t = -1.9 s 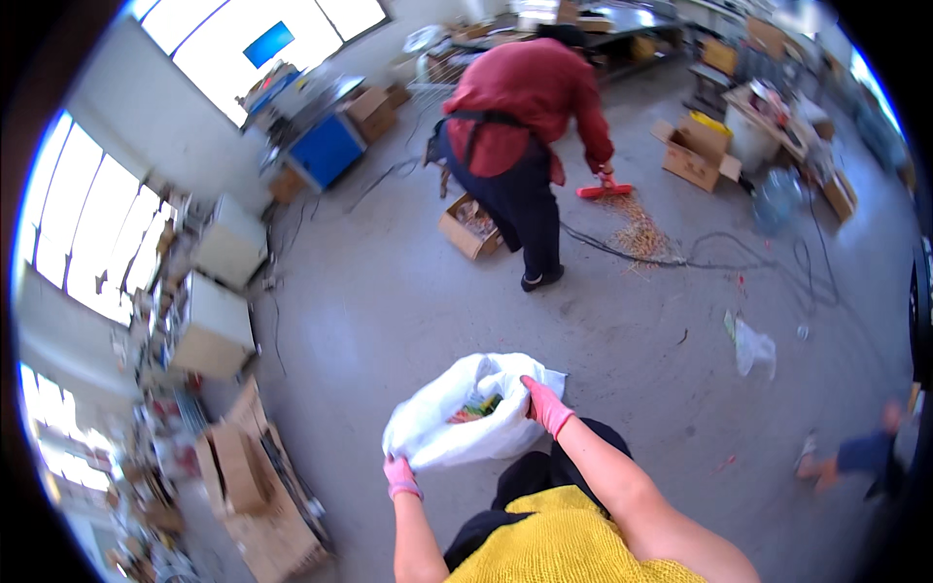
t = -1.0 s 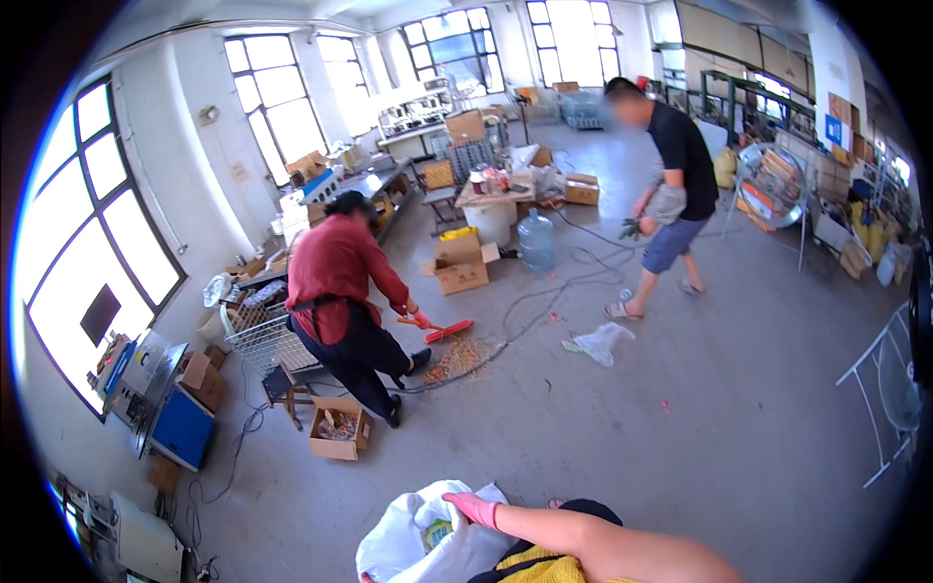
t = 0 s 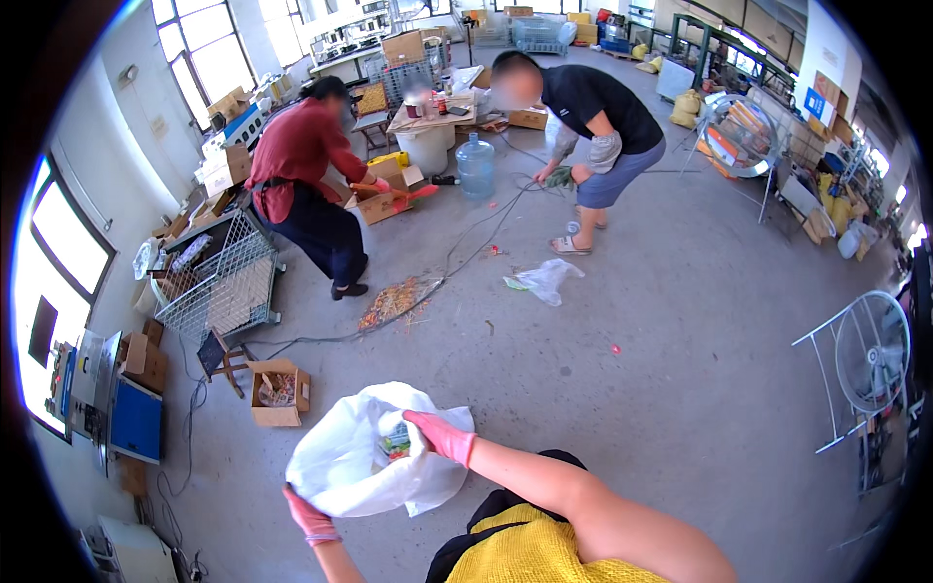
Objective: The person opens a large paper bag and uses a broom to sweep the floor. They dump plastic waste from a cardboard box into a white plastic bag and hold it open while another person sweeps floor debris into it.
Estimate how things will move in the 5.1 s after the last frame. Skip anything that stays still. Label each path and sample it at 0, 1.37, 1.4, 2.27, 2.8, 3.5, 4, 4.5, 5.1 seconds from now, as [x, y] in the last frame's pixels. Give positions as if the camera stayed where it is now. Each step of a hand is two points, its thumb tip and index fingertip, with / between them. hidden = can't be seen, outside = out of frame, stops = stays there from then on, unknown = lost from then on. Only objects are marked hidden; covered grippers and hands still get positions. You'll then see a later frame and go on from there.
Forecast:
large white woven sack: [375, 452] [393, 469] stops
left hand: [283, 487]/[299, 472] [328, 518]/[342, 507] stops
right hand: [400, 415]/[389, 422] [425, 436]/[423, 443] stops

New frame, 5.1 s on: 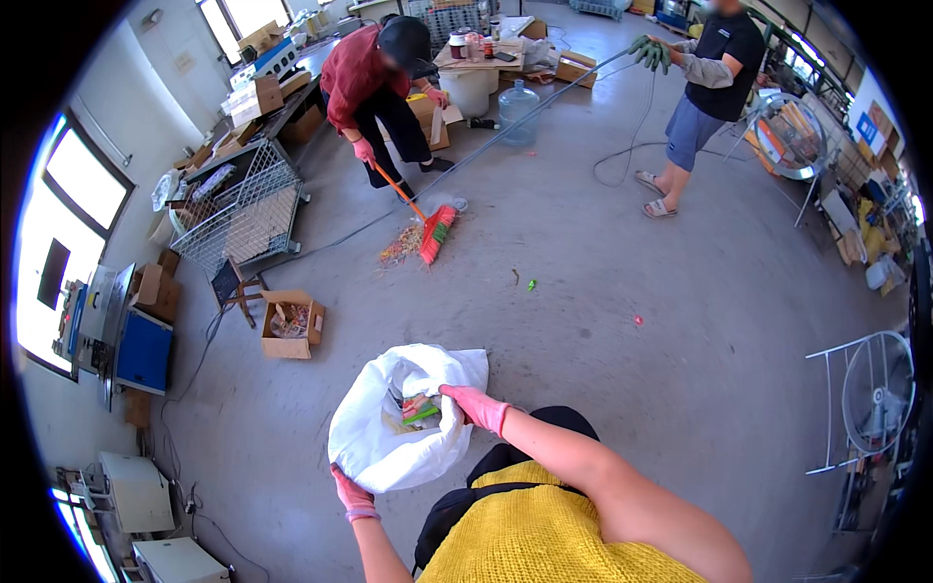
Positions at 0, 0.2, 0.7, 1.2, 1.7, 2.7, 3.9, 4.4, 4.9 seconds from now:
large white woven sack: [401, 415] [400, 418] [398, 419] [400, 417] [399, 419] [398, 418] [370, 359] [379, 325] [392, 317]
right hand: [439, 386]/[435, 392] [439, 389]/[435, 396] [438, 389]/[434, 396] [441, 389]/[437, 396] [441, 388]/[436, 396] [441, 388]/[436, 397] [415, 334]/[403, 350] [416, 267]/[416, 278] [432, 288]/[436, 304]

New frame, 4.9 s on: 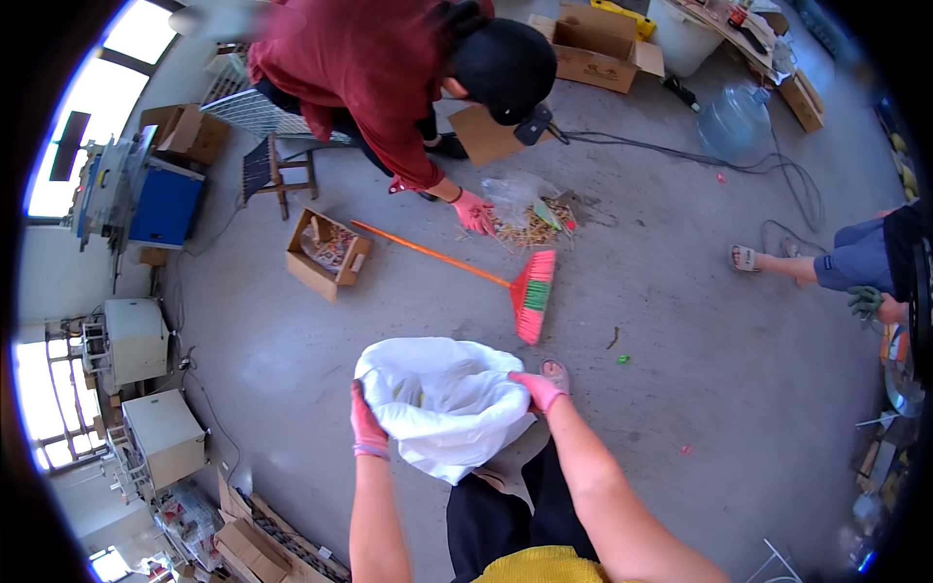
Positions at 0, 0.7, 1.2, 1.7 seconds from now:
large white woven sack: [442, 404] [458, 377] [456, 382] [450, 396]
left hand: [354, 381]/[377, 373] [365, 348]/[387, 340] [365, 357]/[385, 348] [354, 377]/[374, 369]
right hand: [512, 373]/[507, 382] [546, 338]/[538, 347] [546, 341]/[542, 344] [537, 357]/[531, 361]

